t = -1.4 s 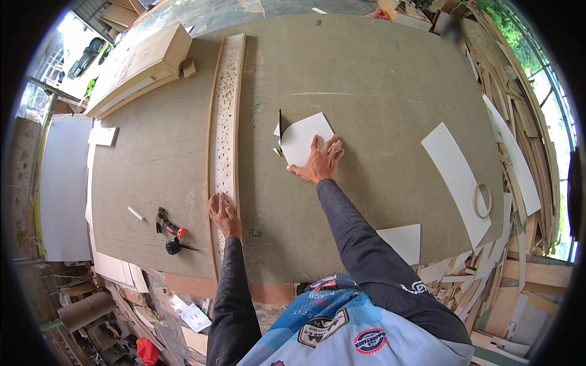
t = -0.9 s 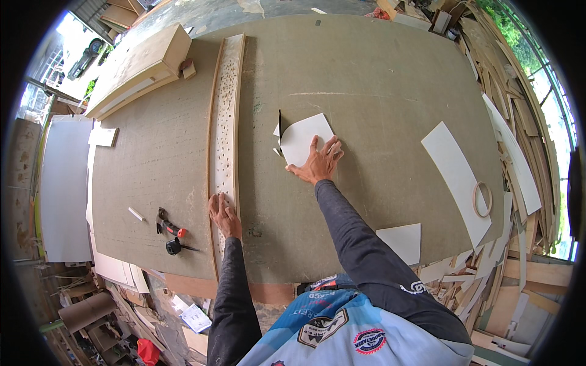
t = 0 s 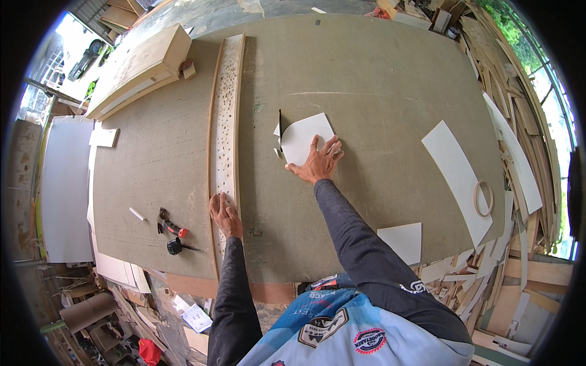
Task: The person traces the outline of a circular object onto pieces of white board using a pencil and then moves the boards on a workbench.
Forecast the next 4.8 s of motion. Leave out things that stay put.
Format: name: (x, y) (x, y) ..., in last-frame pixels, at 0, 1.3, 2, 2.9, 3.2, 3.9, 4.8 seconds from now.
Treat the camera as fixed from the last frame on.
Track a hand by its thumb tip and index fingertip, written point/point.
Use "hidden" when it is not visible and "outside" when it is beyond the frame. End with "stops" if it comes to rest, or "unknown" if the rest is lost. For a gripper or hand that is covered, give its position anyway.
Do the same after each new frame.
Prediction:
white board with rounded corner: hidden (307, 140) (281, 227) (372, 241) (393, 236) (377, 225) (360, 229)
rectangular white board: (401, 242) (401, 242) (401, 242) (401, 242) (401, 242) (392, 244) (412, 209)
left hand: (227, 207)/(223, 193) (227, 208)/(222, 193) (214, 239)/(212, 227) (336, 252)/(329, 228) (353, 241)/(358, 232) (331, 226)/(322, 215) (326, 242)/(316, 236)

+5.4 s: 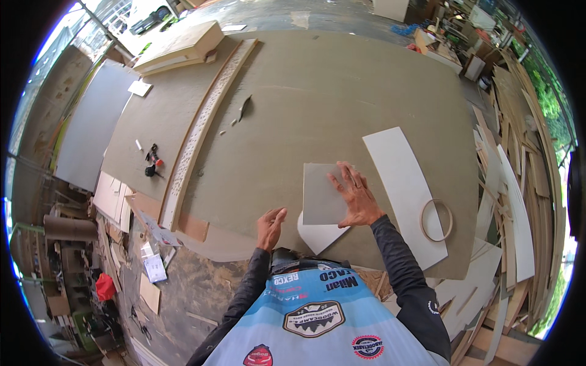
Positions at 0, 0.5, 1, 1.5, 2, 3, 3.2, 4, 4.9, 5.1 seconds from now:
rectangular white board: (327, 194) (266, 182) (243, 167) (227, 141) (257, 143) (259, 127) (260, 126) (260, 124) hidden hidden
left hand: (284, 212)/(284, 211) (260, 198)/(264, 199) (236, 181)/(241, 180) (198, 211)/(200, 207) (184, 188)/(181, 181) (190, 187)/(181, 180) stops
right hand: (343, 224)/(330, 174) (270, 216)/(297, 179) (243, 197)/(266, 168) (236, 169)/(246, 137) (264, 174)/(277, 145) (271, 152)/(277, 121) stops

